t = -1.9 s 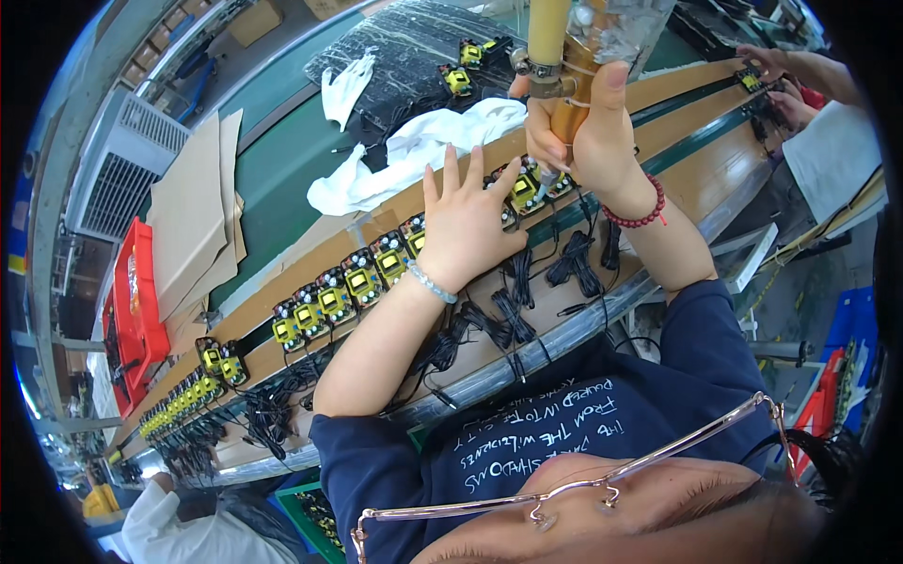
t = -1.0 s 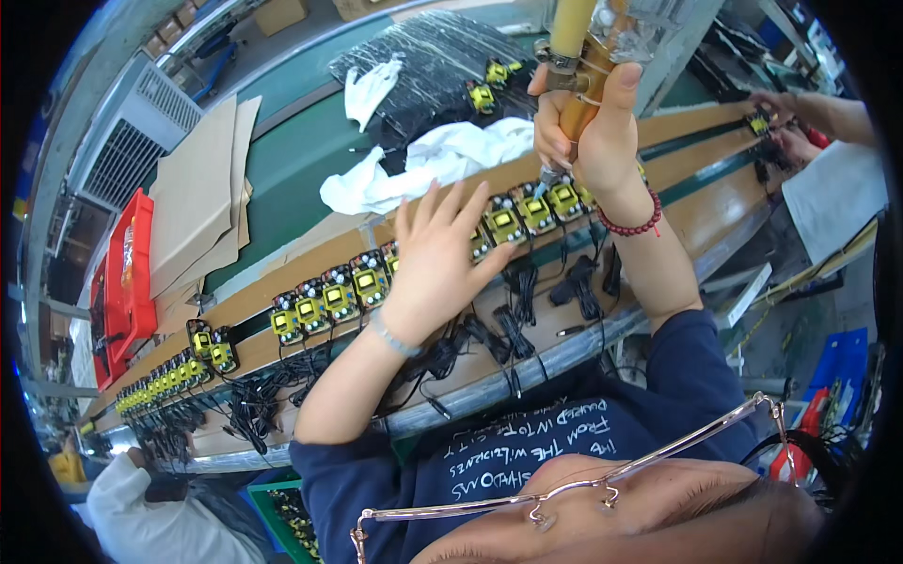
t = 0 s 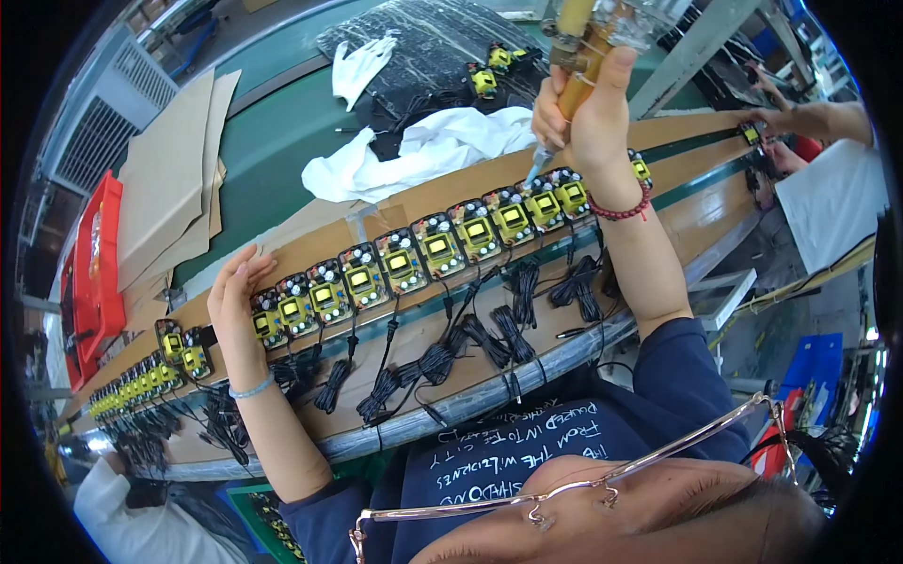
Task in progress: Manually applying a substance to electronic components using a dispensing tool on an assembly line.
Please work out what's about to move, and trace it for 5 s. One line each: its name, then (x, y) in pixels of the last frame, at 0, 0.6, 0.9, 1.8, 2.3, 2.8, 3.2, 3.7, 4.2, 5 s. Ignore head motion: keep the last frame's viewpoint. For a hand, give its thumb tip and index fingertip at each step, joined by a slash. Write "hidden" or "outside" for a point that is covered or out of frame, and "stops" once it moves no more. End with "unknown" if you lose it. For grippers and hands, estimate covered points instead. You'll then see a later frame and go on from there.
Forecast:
glue dispenser with amber syringe: (586, 73) (604, 81) (619, 81) (616, 69) (621, 69) (633, 76) (650, 72) (656, 122) (665, 123) (628, 123)
row of yellow circuit boards with cables: (440, 247) (473, 231) (490, 226) (531, 210) (534, 207) (568, 206) (607, 205) stops
left hand: (240, 265)/(255, 246) (243, 266)/(254, 248) (255, 265)/(267, 249) (318, 244)/(334, 233) (319, 245)/(336, 235) unknown
right hand: (641, 54)/(557, 84) (657, 67)/(568, 91) (668, 73)/(558, 72) (652, 55)/(583, 94) (661, 53)/(590, 87) (670, 71)/(596, 96) (693, 63)/(616, 111) (695, 123)/(618, 148) (709, 120)/(626, 156) (668, 117)/(592, 151)

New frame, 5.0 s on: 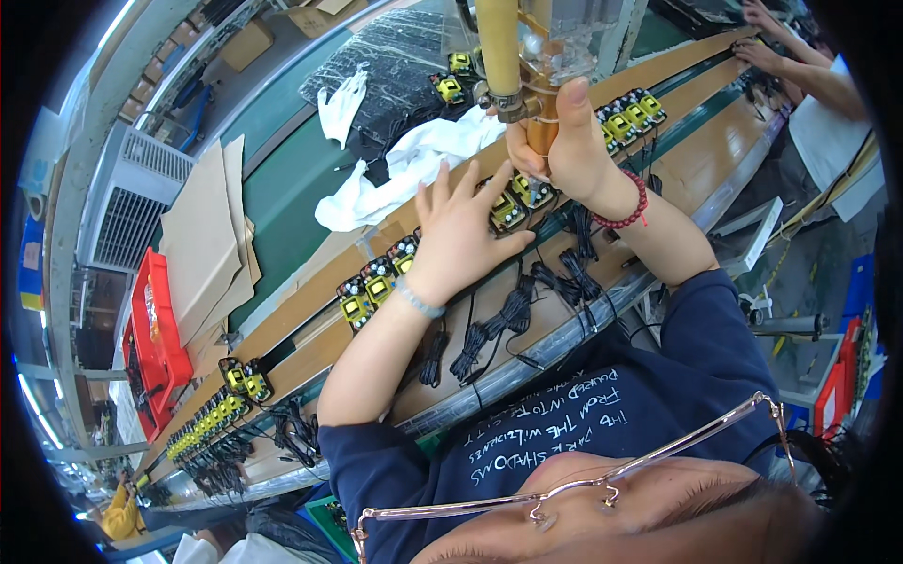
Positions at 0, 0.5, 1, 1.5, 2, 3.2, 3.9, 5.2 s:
glue dispenser with amber syringe: (538, 96) (510, 54) (513, 58) (515, 49) (512, 63) (537, 56) (545, 60) (570, 40)
left hand: (515, 237)/(502, 175) (366, 312)/(344, 284) (367, 313)/(348, 283) (352, 315)/(338, 289) (327, 322)/(326, 308) (337, 344)/(332, 323) (337, 347)/(332, 327) (405, 321)/(384, 288)
right hand: (565, 77)/(522, 133) (542, 21)/(474, 62) (549, 21)/(499, 73) (542, 13)/(473, 60) (537, 41)/(494, 96) (566, 32)/(512, 86) (586, 40)/(501, 82) outside/(521, 43)

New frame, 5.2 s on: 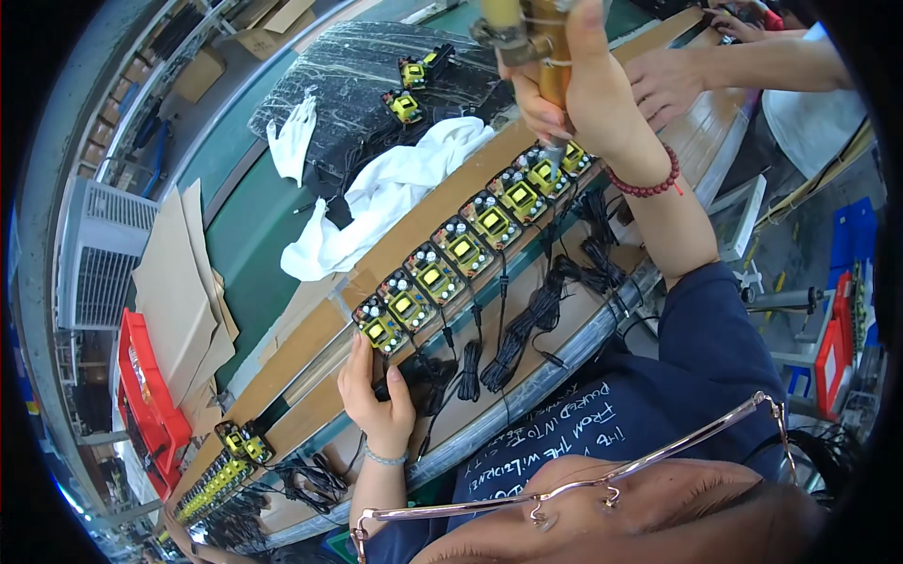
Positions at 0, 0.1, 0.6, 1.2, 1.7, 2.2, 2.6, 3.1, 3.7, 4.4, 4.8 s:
glue dispenser with amber syringe: (550, 49) (570, 67) (555, 77) (582, 57) (586, 53) (519, 20) (532, 22) (539, 25) (547, 29) stops
left hand: (392, 368)/(364, 338) (392, 368)/(366, 338) (391, 367)/(365, 338) (388, 367)/(364, 339) (386, 362)/(363, 334) (357, 340)/(339, 316) (385, 546)/(440, 499) (430, 525)/(419, 515) (411, 527)/(398, 506) (426, 546)/(414, 522) (411, 538)/(400, 511)
right hand: outside/(488, 55) (624, 28)/(517, 86) (605, 49)/(506, 100) (633, 19)/(538, 62) (616, 19)/(560, 73) outside/(496, 56) outside/(473, 37) unknown

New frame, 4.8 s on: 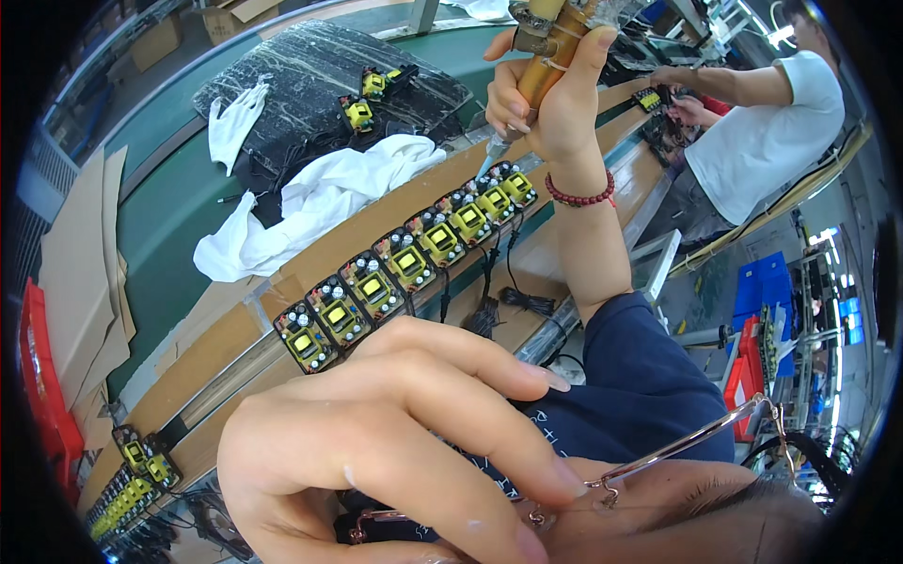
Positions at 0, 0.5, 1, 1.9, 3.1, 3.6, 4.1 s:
glue dispenser with amber syringe: (554, 64) (552, 64) (551, 65) hidden (501, 74) (496, 75) (494, 77)
left hand: outside/(452, 540) (479, 545)/(483, 544) (486, 547)/(467, 545) (483, 555)/(460, 536) (368, 234)/(353, 211) (374, 238)/(359, 214) (376, 235)/(358, 211)

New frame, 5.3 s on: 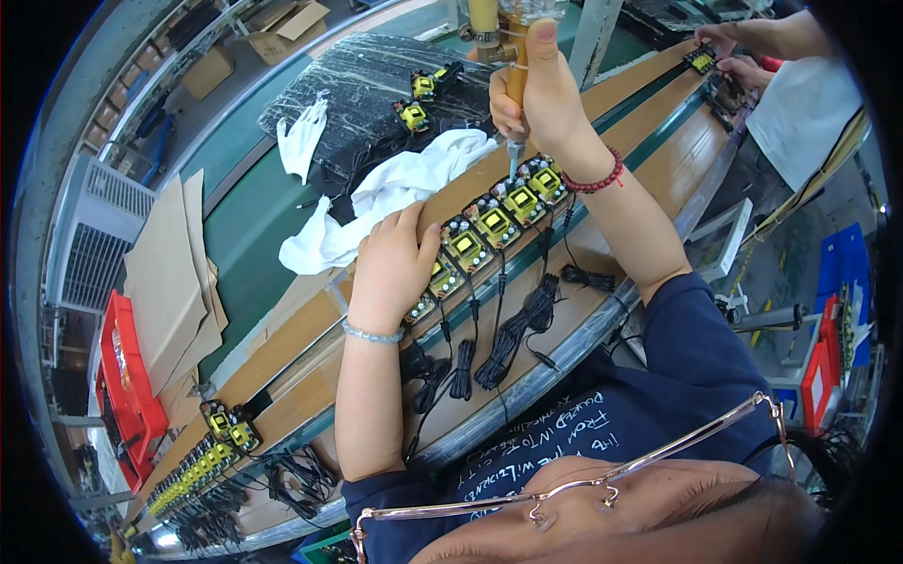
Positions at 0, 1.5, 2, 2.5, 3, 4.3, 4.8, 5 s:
glue dispenser with amber syringe: (516, 56) (533, 108) (554, 115) (542, 120) (527, 149) (497, 90) (471, 83) (471, 87)
left hand: (433, 228)/(418, 207) (439, 229)/(426, 208) (534, 232)/(520, 186) (520, 243)/(511, 192) (493, 269)/(476, 224) (496, 269)/(480, 216) (500, 269)/(493, 222) unknown
right hand: (553, 25)/(471, 66) (571, 79)/(514, 144) (587, 85)/(533, 136) (584, 97)/(523, 142) (577, 119)/(497, 174) (535, 51)/(484, 141) (516, 56)/(448, 110) (514, 54)/(454, 114)

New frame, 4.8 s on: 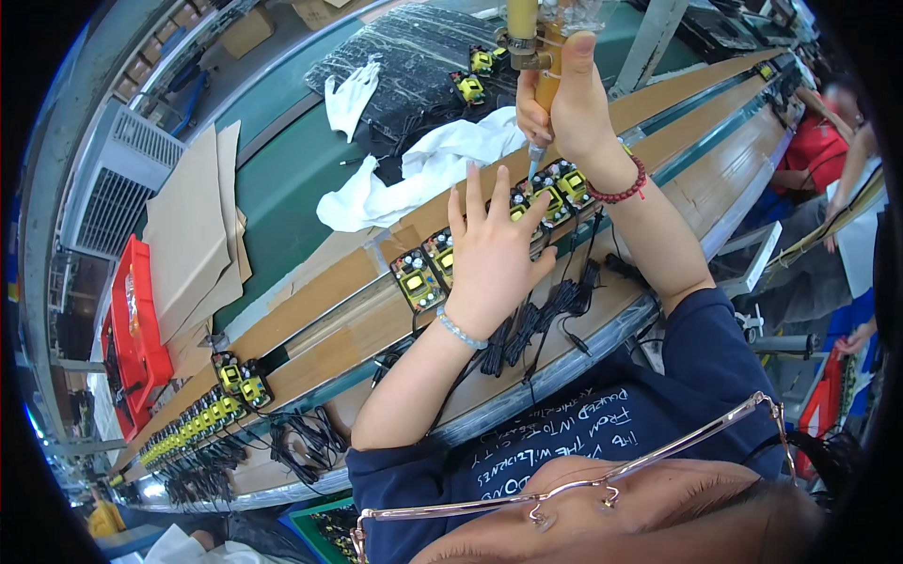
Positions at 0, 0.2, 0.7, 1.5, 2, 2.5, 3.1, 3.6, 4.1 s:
glue dispenser with amber syringe: (549, 59) (549, 63) (549, 60) (579, 48) (598, 40) (593, 48) (589, 55) (602, 51) (621, 69)
row of yellow circuit boards with cables: (518, 214) (518, 214) (518, 214) (517, 213) (582, 181) stops
right hand: (599, 41)/(519, 82) (599, 39)/(525, 87) (595, 41)/(506, 81) (618, 19)/(540, 64) (633, 14)/(551, 55) (624, 26)/(568, 71) (623, 35)/(544, 64) (639, 35)/(573, 69) (674, 47)/(570, 77)

